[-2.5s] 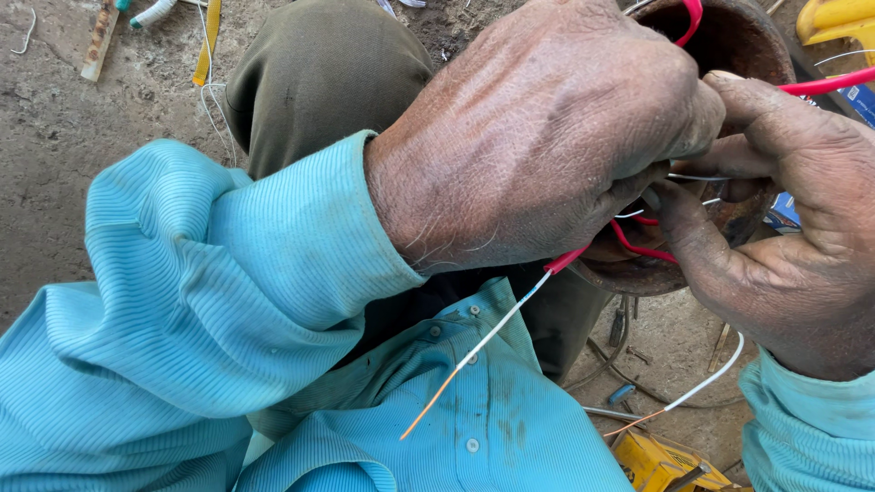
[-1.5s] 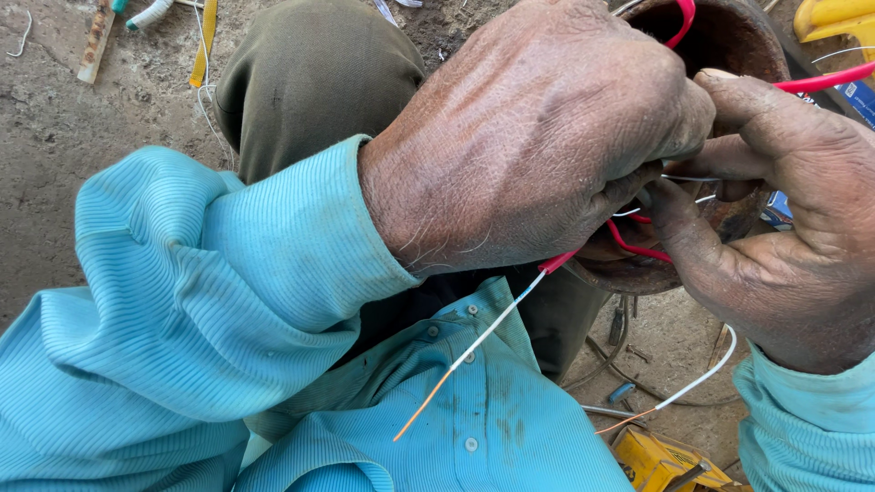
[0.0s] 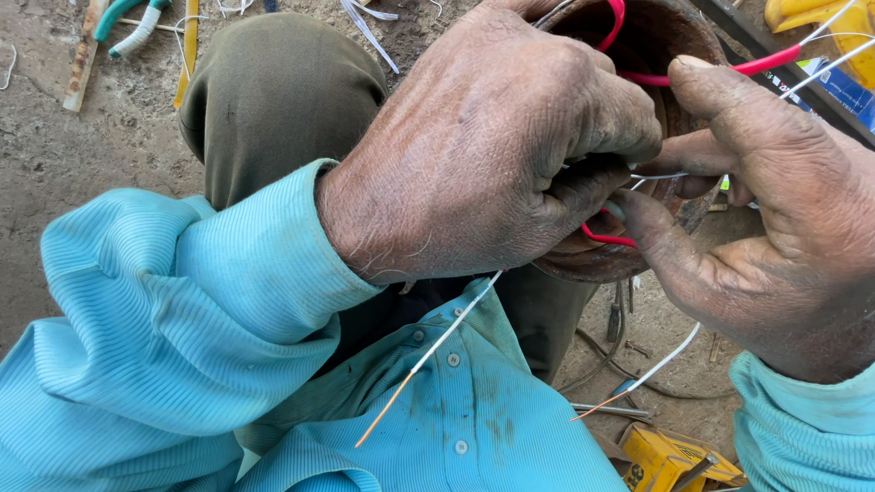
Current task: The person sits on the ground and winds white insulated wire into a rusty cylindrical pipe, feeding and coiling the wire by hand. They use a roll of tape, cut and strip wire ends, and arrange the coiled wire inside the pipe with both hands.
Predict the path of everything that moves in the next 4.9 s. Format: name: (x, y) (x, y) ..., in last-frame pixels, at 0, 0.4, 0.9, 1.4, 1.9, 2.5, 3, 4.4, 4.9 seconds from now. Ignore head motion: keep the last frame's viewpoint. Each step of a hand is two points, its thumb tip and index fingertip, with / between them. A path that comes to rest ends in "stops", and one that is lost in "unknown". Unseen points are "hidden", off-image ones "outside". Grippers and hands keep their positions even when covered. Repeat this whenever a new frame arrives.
white insulated winding wire: (656, 178) (659, 178) (635, 184) (615, 183) (655, 177) (633, 165) (617, 156) (623, 191) (657, 160)
left hand: (616, 200)/(637, 158) (609, 191)/(634, 154) (609, 191)/(609, 161) (622, 145)/(618, 134) (587, 170)/(609, 143) (613, 186)/(601, 160) (580, 200)/(580, 166) (570, 181)/(588, 158) (620, 153)/(622, 138)
right hand: (626, 188)/(690, 63) (629, 183)/(690, 69) (640, 184)/(692, 93) (640, 187)/(644, 183) (635, 176)/(642, 148) (627, 153)/(610, 157) (622, 171)/(600, 155) (603, 194)/(629, 184) (665, 186)/(665, 175)

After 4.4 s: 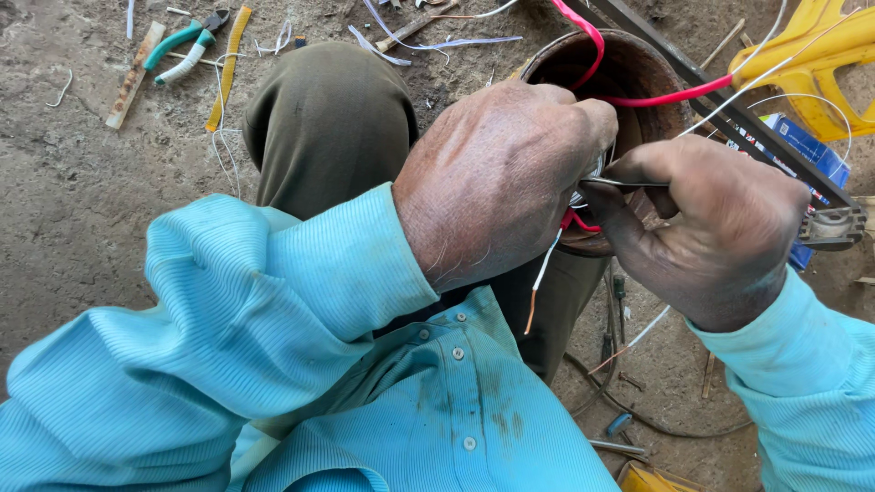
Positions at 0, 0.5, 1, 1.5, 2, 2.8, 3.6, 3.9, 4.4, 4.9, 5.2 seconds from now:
white insulated winding wire: (612, 182) (639, 155) (610, 158) (613, 147) (601, 172) (626, 154) (575, 149) (570, 143) (613, 121) (615, 122) (610, 130)
small piece of white tape: (596, 169) hidden hidden hidden hidden hidden (594, 152) (584, 150) hidden hidden hidden
red-sleeved lead wire with stripped end: (562, 228) (562, 228) (562, 228) (562, 228) (562, 228) (562, 228) (544, 239) (530, 238) (621, 197) stops
left hand: (568, 174)/(583, 154) (609, 151)/(611, 140) (570, 179)/(590, 150) (576, 194)/(588, 161) (574, 182)/(577, 159) (591, 165)/(583, 150) (537, 258)/(540, 240) (553, 217)/(562, 189) (585, 171)/(604, 124) (588, 165)/(594, 131) (580, 176)/(611, 122)
right hand: (596, 188)/(617, 174) (647, 177)/(646, 163) (616, 171)/(603, 150) (624, 166)/(598, 168) (610, 180)/(599, 173) (609, 183)/(613, 160) (617, 153)/(605, 147) (614, 143)/(595, 148) (624, 141)/(603, 142) (627, 135)/(607, 135) (613, 142)/(598, 134)

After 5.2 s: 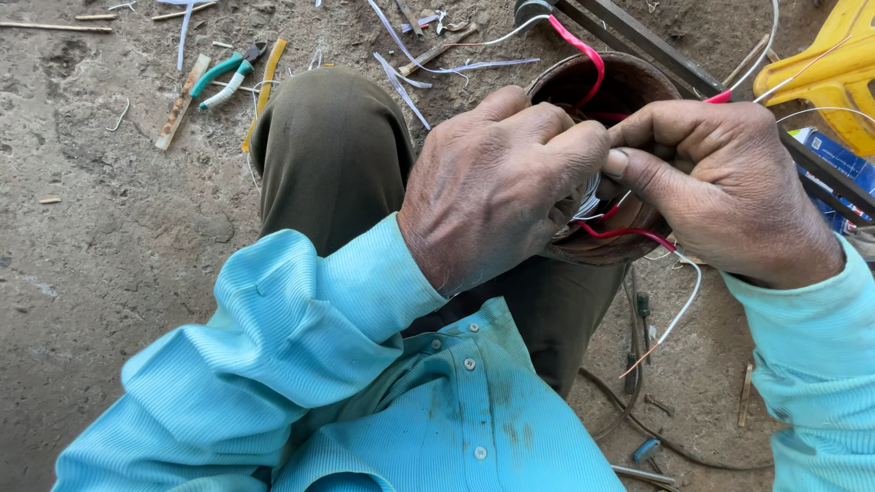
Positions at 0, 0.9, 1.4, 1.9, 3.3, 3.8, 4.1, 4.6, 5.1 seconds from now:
left hand: (575, 194)/(600, 145) (567, 121)/(588, 108) (586, 126)/(595, 102) (577, 170)/(579, 140) (572, 152)/(578, 122) (587, 120)/(612, 62) (598, 102)/(614, 62) (569, 173)/(568, 152) (561, 184)/(575, 147)
right hand: (610, 163)/(596, 155) (606, 164)/(620, 142) (615, 152)/(611, 142) (612, 155)/(592, 157) (611, 166)/(602, 146) (595, 158)/(589, 135) (604, 155)/(593, 137) (606, 155)/(588, 158) (594, 164)/(583, 154)

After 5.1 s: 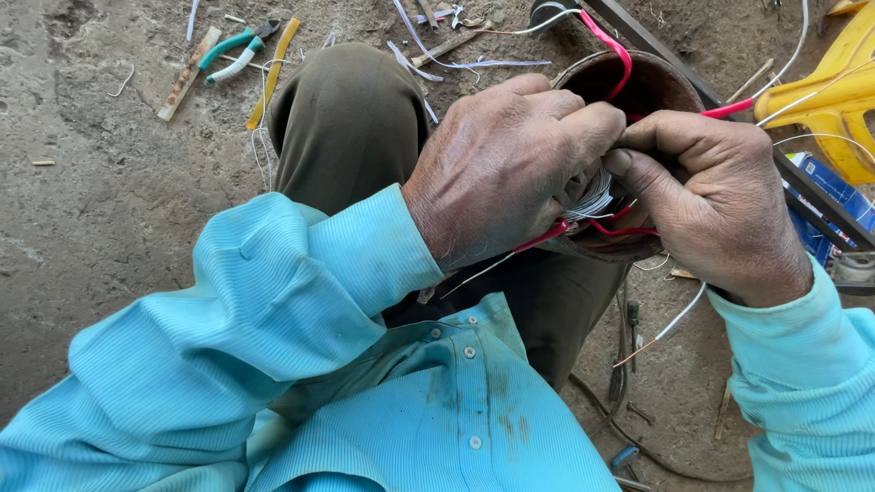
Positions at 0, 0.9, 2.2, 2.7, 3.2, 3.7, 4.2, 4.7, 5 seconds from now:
white insulated winding wire: (612, 148) (626, 159) (620, 150) (596, 162) (598, 154) (602, 147) (585, 152) (604, 151) (587, 157)
small piece of white tape: hidden hidden hidden hidden (590, 154) (606, 137) (580, 160) stops
left hand: (581, 178)/(600, 141) (597, 137)/(612, 104) (583, 180)/(582, 159) (577, 186)/(583, 154) (574, 148)/(586, 118) (587, 129)/(609, 90) (558, 151)/(576, 137) (583, 169)/(583, 142) (571, 172)/(574, 147)
right hand: (614, 161)/(603, 151) (619, 163)/(623, 145) (613, 165)/(594, 171) (600, 172)/(593, 162) (616, 164)/(603, 142) (609, 168)/(603, 148) (604, 154)/(606, 143) (606, 151)/(586, 156) (598, 157)/(592, 156)

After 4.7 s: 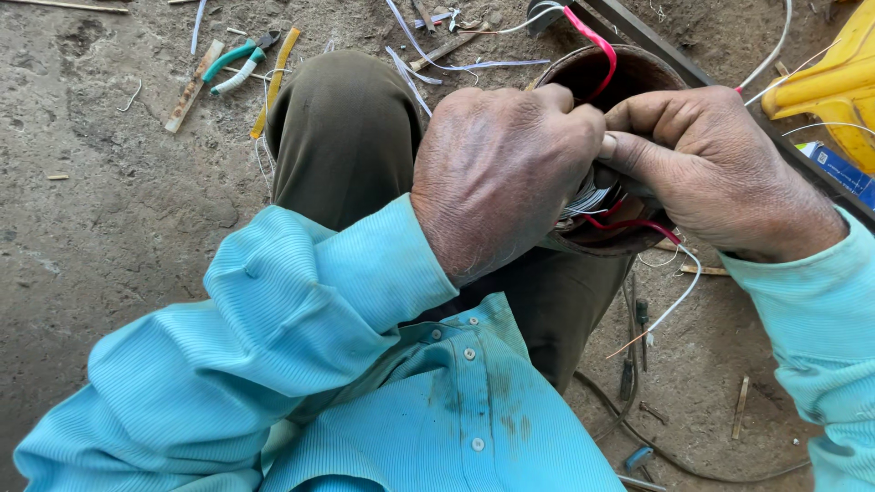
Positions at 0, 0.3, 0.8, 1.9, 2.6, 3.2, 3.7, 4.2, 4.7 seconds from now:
white insulated winding wire: (599, 144) (581, 151) (586, 151) (585, 114) (564, 107) (545, 124) (561, 134) (582, 137) (591, 147)
small piece of white tape: (576, 153) (578, 152) (579, 152) hidden hidden (539, 126) (556, 132) (574, 137) (583, 147)
left hand: (577, 163)/(575, 135) (564, 167)/(566, 140) (561, 145)/(567, 118) (555, 104)/(569, 96) (559, 138)/(540, 128) (537, 144)/(550, 112) (550, 146)/(557, 122) (560, 150)/(577, 122) (572, 131)/(575, 114)
right hand: (601, 144)/(581, 150) (593, 151)/(587, 150) (603, 155)/(594, 146) (612, 154)/(596, 117) (565, 120)/(554, 124) (548, 136)/(546, 127) (572, 148)/(564, 138) (595, 145)/(592, 130) (612, 145)/(598, 129)

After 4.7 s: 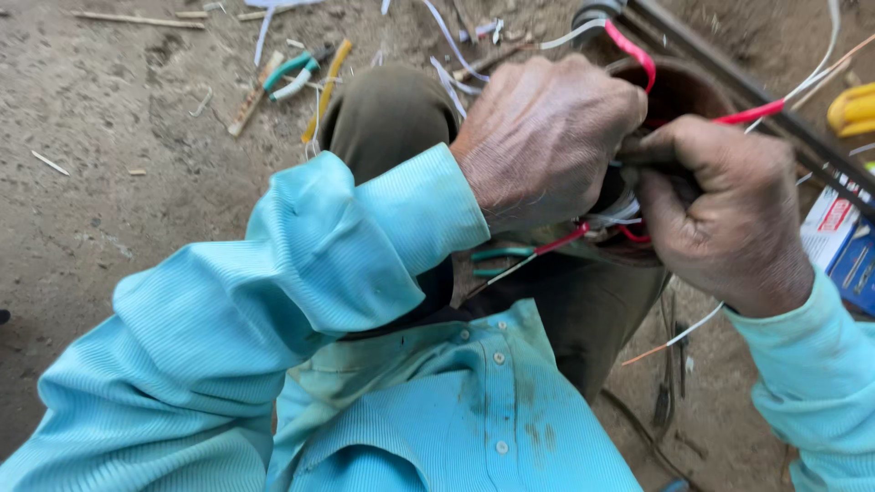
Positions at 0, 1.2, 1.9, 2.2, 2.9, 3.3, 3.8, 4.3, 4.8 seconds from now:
white insulated winding wire: (622, 163) (627, 146) (620, 155) (620, 162) (637, 142) (646, 141) (633, 140) (623, 144) (614, 146)
small piece of white tape: (614, 163) (615, 159) hidden hidden hidden hidden hidden hidden (604, 144)
left hand: (603, 147)/(607, 131) (599, 178)/(601, 143) (595, 174)/(601, 150) (585, 180)/(593, 146) (609, 142)/(617, 124) (635, 133)/(654, 94) (595, 167)/(589, 152) (604, 163)/(598, 149) (602, 162)/(616, 131)
right hand: (644, 161)/(630, 146) (633, 150)/(616, 147) (627, 161)/(624, 151) (628, 171)/(626, 160) (629, 175)/(627, 151) (635, 172)/(638, 150) (632, 149)/(616, 142) (630, 155)/(624, 149) (624, 158)/(623, 140)

